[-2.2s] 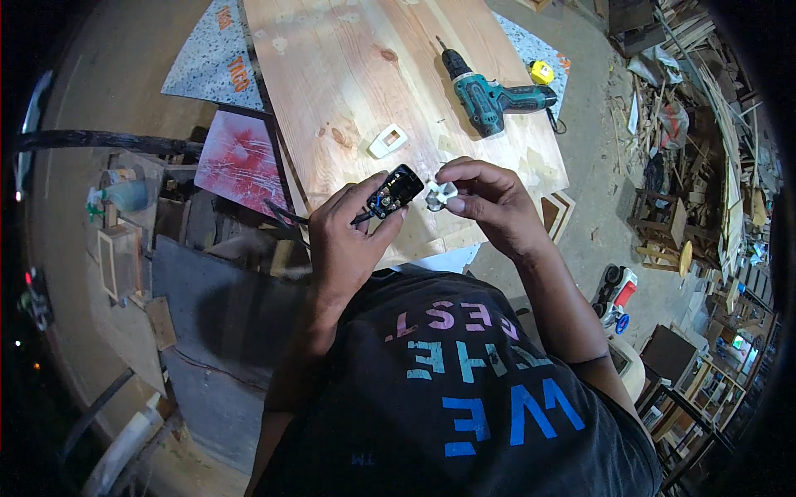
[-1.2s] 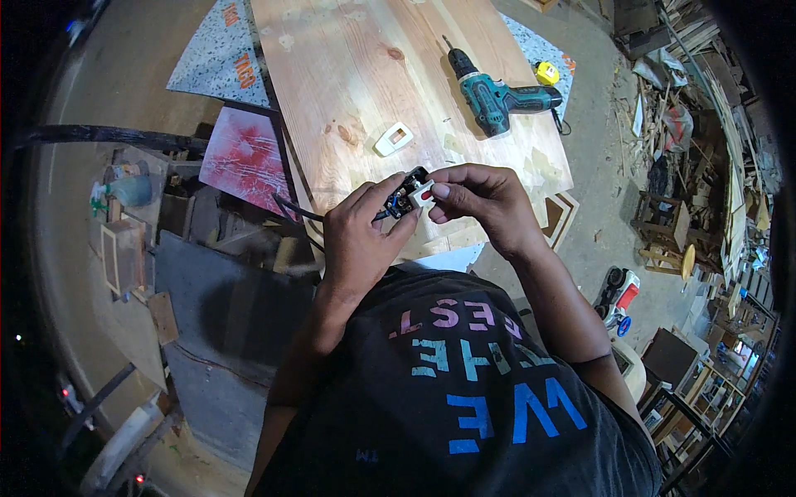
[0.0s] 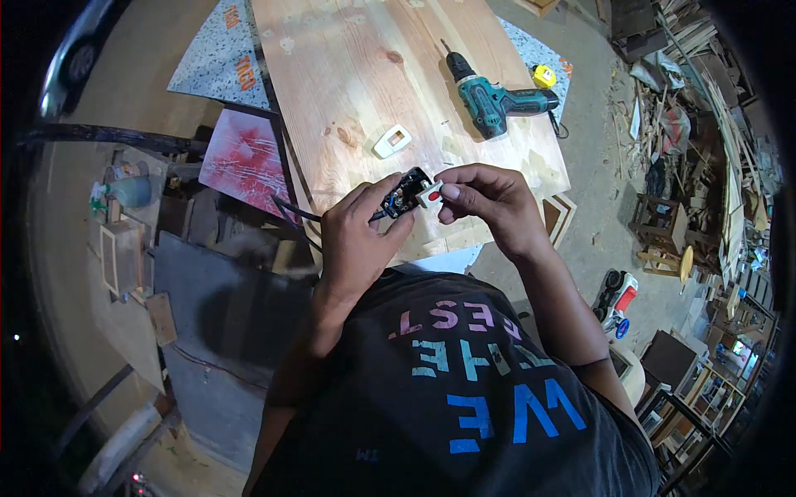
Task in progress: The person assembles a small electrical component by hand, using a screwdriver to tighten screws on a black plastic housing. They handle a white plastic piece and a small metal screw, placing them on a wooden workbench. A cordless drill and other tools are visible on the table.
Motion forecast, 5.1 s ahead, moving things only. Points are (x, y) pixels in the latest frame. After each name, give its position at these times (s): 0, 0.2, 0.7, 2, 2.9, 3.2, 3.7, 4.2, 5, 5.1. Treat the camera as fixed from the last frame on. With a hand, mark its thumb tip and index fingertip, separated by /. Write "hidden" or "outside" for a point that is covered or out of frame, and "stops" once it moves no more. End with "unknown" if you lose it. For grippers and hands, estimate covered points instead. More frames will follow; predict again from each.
black plastic switch housing with cord: (405, 193) (407, 192) (408, 194) (386, 188) stops
left hand: (406, 214)/(397, 173) (408, 214)/(399, 173) (410, 213)/(398, 176) (391, 207)/(375, 173) stops
right hand: (450, 188)/(437, 182) (449, 187)/(437, 181) (461, 186)/(441, 178) (457, 172)/(454, 161) (457, 165)/(450, 157) (462, 161)/(456, 153) (452, 173)/(450, 167) (449, 159)/(457, 155) (454, 182)/(448, 168) (455, 182)/(449, 166)

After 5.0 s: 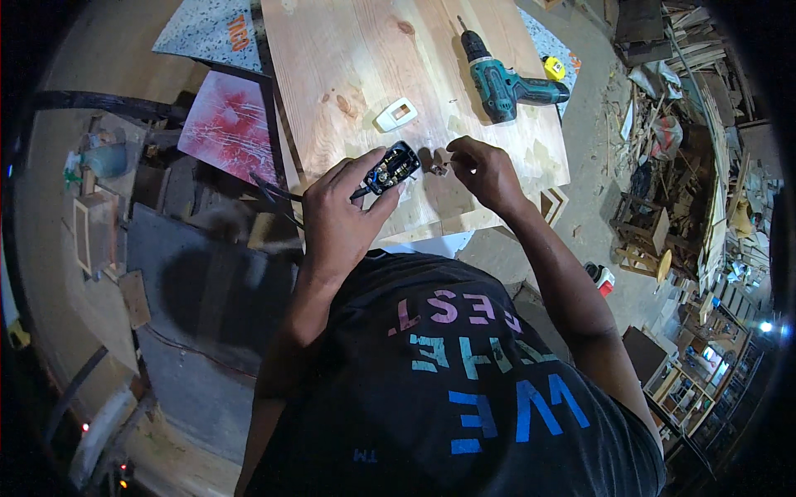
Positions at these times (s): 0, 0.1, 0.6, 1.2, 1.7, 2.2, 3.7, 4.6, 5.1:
right hand: (457, 164)/(452, 149) (458, 164)/(453, 147) (455, 168)/(448, 150) (453, 170)/(444, 154) (448, 168)/(443, 155) (458, 175)/(453, 163) (453, 110)/(451, 106) (457, 182)/(464, 164) (455, 178)/(461, 160)

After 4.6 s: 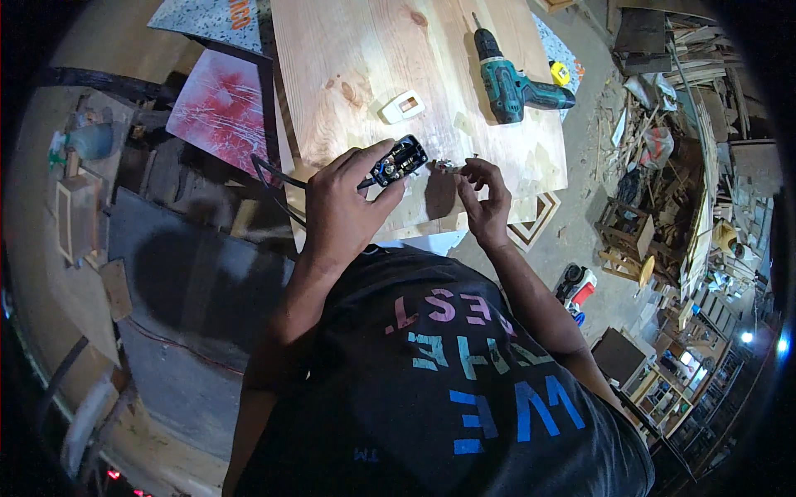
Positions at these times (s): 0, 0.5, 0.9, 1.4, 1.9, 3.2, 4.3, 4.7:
black plastic switch housing with cord: (399, 162) (396, 164) (395, 163) (394, 163) (394, 162) (403, 164) (482, 255) (484, 255)
white plastic rocker piece with red mark: (445, 165) (445, 165) (445, 165) (445, 165) (445, 165) (442, 164) (519, 194) (521, 195)
left hand: (402, 181)/(389, 144) (398, 184)/(385, 147) (397, 183)/(384, 146) (397, 182)/(383, 146) (398, 181)/(385, 146) (407, 183)/(394, 143) (466, 281)/(496, 234) (468, 280)/(496, 232)
right hand: (459, 180)/(467, 163) (457, 176)/(465, 158) (454, 179)/(459, 160) (452, 182)/(452, 164) (454, 184)/(458, 167) (439, 177)/(451, 156) (489, 212)/(502, 177) (490, 211)/(503, 177)

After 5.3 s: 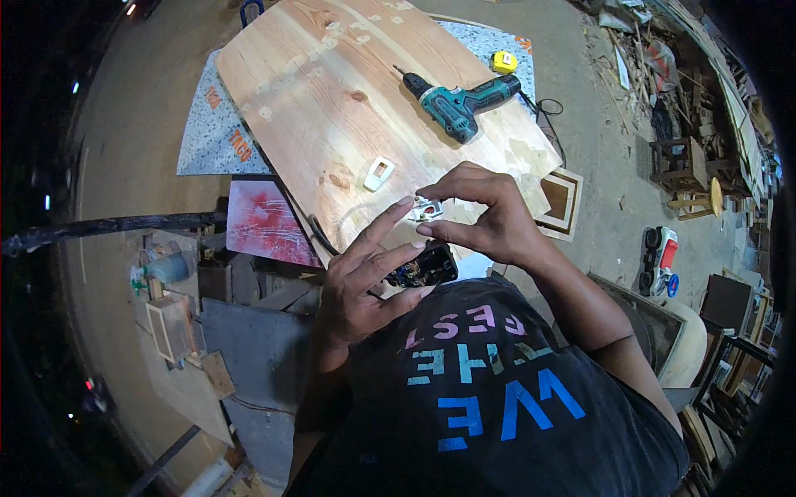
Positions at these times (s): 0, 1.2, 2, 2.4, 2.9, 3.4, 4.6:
black plastic switch housing with cord: (425, 266) (407, 260) (391, 227) (380, 222) (382, 221) (388, 204) (377, 197)
white plastic rocker piece with red mark: (427, 209) (436, 203) (448, 189) (448, 188) (444, 192) (428, 200) (407, 209)
left hand: (426, 290)/(418, 243) (411, 283)/(398, 235) (401, 248)/(373, 214) (395, 238)/(367, 209) (399, 236)/(368, 206) (388, 223)/(372, 196) (376, 219)/(357, 190)
right hand: (428, 233)/(423, 198) (437, 227)/(424, 191) (456, 203)/(436, 168) (453, 200)/(434, 167) (447, 207)/(428, 167) (435, 213)/(420, 180) (414, 225)/(414, 198)

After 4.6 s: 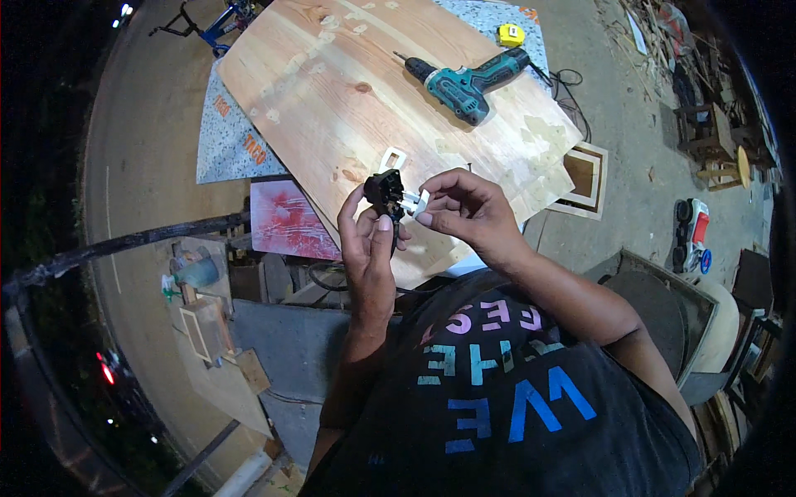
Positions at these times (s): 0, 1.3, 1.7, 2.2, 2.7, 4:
white plastic rocker piece with red mark: (415, 203) (410, 194) stops
left hand: (384, 216)/(364, 187) (386, 209)/(359, 181) (390, 212)/(358, 180) (394, 213)/(358, 181) (391, 210)/(359, 178) (388, 211)/(343, 173)

